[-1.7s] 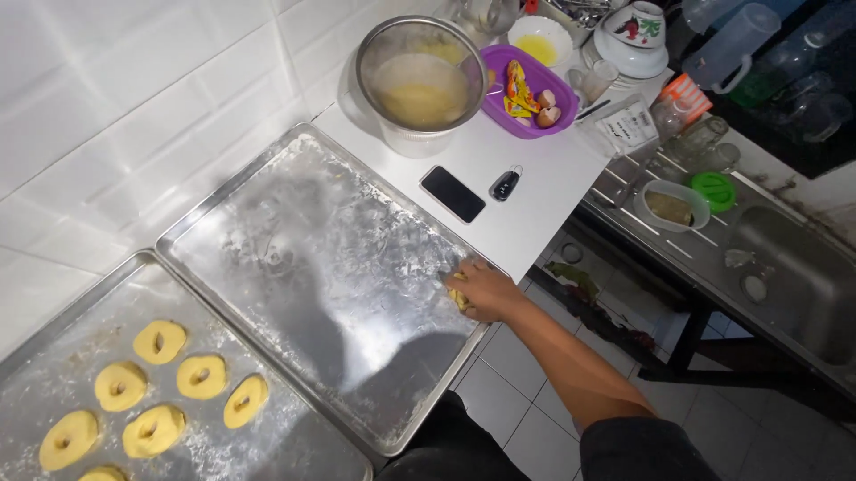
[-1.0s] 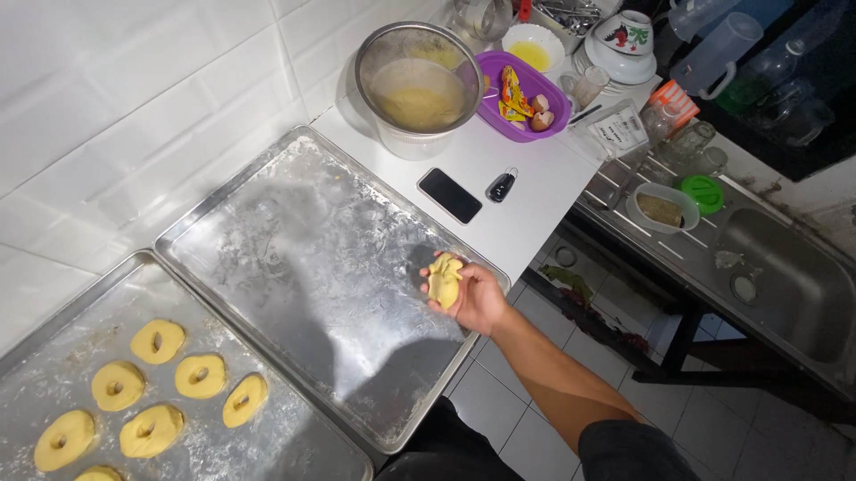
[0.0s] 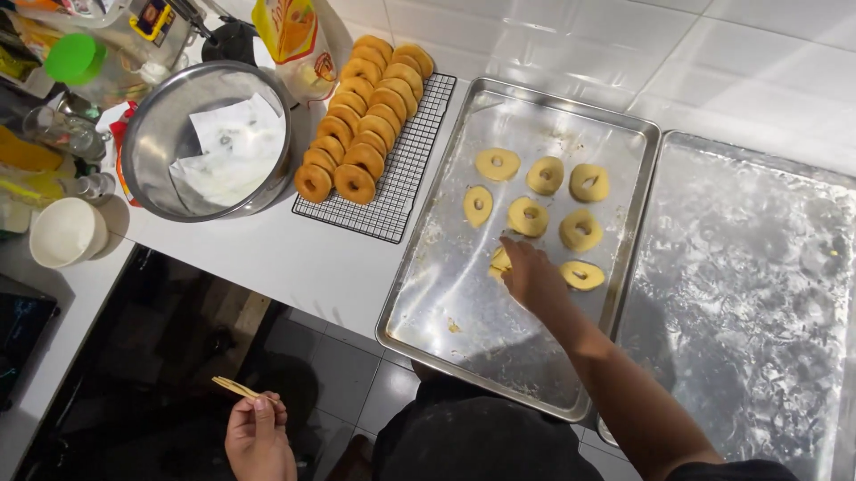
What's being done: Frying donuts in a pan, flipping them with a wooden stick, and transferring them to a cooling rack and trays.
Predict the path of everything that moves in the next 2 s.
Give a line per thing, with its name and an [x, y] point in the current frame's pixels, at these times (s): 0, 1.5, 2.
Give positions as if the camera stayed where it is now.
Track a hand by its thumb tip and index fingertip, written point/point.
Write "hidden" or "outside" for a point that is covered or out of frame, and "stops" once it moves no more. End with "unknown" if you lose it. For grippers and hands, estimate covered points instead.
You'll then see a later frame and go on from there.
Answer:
bunch of wooden sticks: [237, 389] [76, 474] [6, 343]
left hand: [258, 396]/[265, 400] [100, 474]/[105, 474] [35, 344]/[49, 343]
right hand: [506, 275]/[504, 238] [151, 427]/[159, 417] outside/[8, 341]

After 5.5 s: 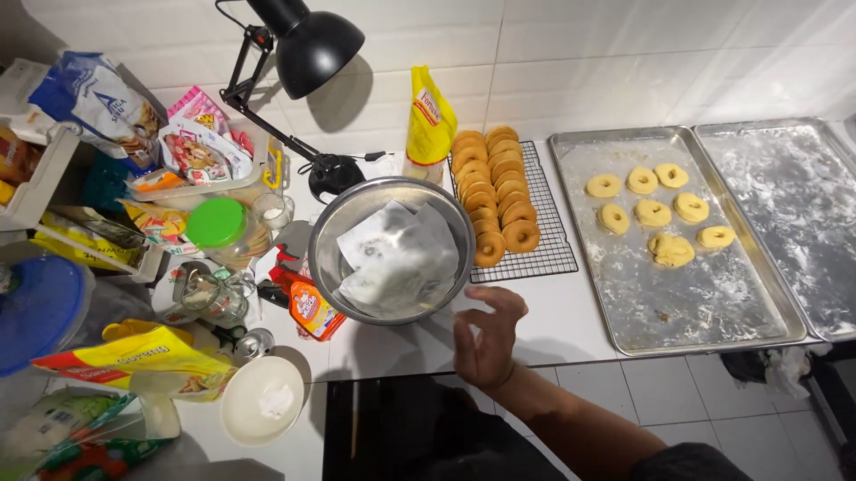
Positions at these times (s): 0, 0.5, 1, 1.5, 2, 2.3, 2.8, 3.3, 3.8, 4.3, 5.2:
single wooden stick: hidden [305, 272] outside outside outside outside outside outside outside outside outside
right hand: [460, 320]/[459, 322] [293, 289]/[311, 299] outside outside outside outside outside outside outside outside outside

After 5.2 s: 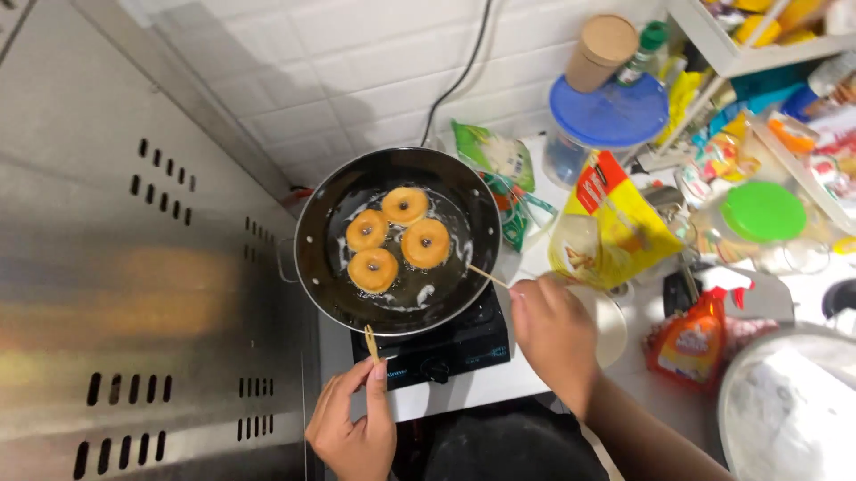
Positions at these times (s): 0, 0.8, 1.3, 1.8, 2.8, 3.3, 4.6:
single wooden stick: [490, 277] [487, 299] [591, 260] [633, 252] [644, 224] [414, 229] [408, 216]
bunch of wooden sticks: [372, 345] [357, 352] [326, 365] [298, 378] [298, 369] [333, 458] outside
left hand: [380, 364]/[376, 361] [357, 374]/[357, 369] [321, 402]/[321, 399] [306, 388]/[275, 375] [310, 386]/[307, 383] [331, 469]/[334, 457] outside
right hand: [517, 293]/[517, 298] [519, 315]/[521, 328] [589, 310]/[590, 308] [621, 272]/[634, 260] [625, 248]/[638, 248] [440, 230]/[439, 222] [422, 213]/[412, 208]

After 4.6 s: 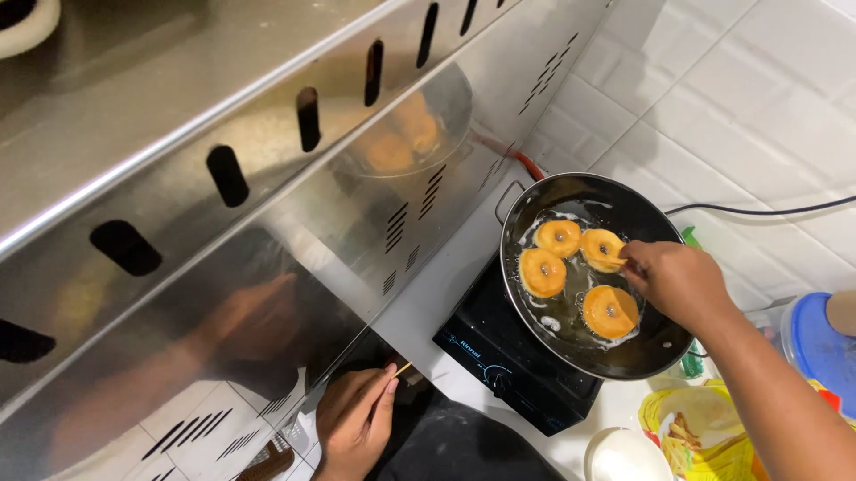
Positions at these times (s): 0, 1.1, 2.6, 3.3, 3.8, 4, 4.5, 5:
single wooden stick: [615, 261] hidden [645, 291] [703, 419] outside outside outside [748, 453]
bunch of wooden sticks: [403, 370] [398, 389] [458, 354] [604, 302] [599, 306] [598, 308] [594, 311] [619, 290]
large golden donut: [610, 311] [610, 311] [610, 311] [610, 311] [607, 309] [607, 310] [606, 319] [638, 317]
golden donut: [603, 249] hidden [626, 264] stops
left hand: [392, 380]/[393, 368] [385, 401]/[386, 392] [446, 359]/[450, 349] [556, 282]/[568, 295] [577, 270]/[578, 288] [580, 281]/[578, 294] [582, 284]/[581, 295] [594, 271]/[589, 272]
right hand: [629, 270]/[625, 259] [599, 251]/[603, 259] [687, 325]/[676, 305] [718, 460]/[722, 461] outside outside outside outside

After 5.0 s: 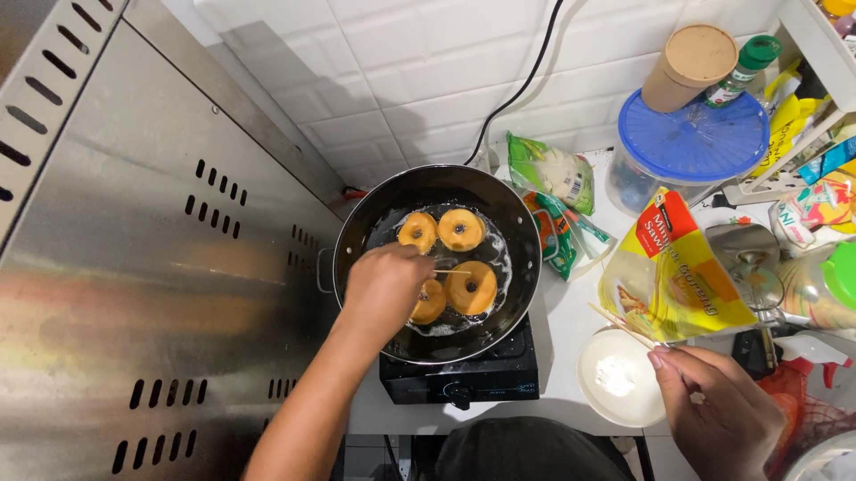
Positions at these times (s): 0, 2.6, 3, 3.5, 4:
right hand: [660, 345]/[662, 353] outside outside outside [528, 472]/[523, 424]

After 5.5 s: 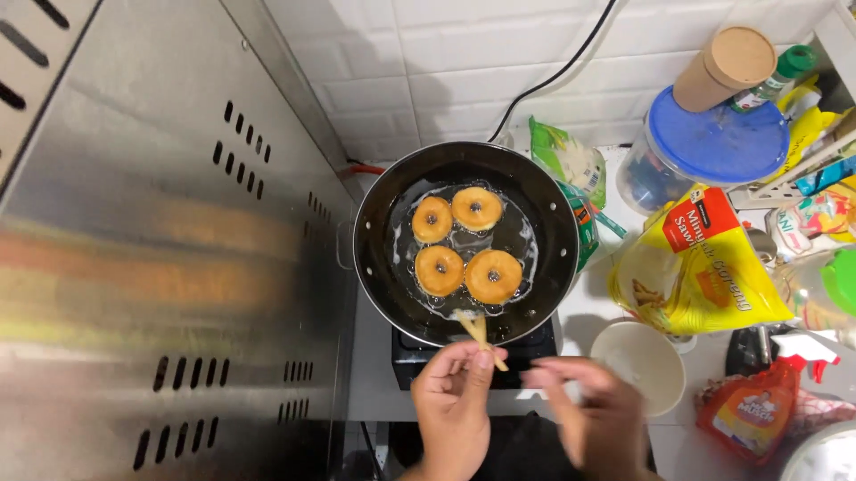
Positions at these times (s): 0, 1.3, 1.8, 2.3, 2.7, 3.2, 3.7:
bunch of wooden sticks: [479, 337] [345, 329] [348, 328] [416, 337] [477, 382] [363, 423] [343, 468]
left hand: [485, 353]/[491, 351] [371, 326]/[371, 324] [375, 325]/[373, 324] [435, 342]/[442, 344] [486, 391]/[486, 396] [377, 438]/[371, 432] outside/[350, 477]

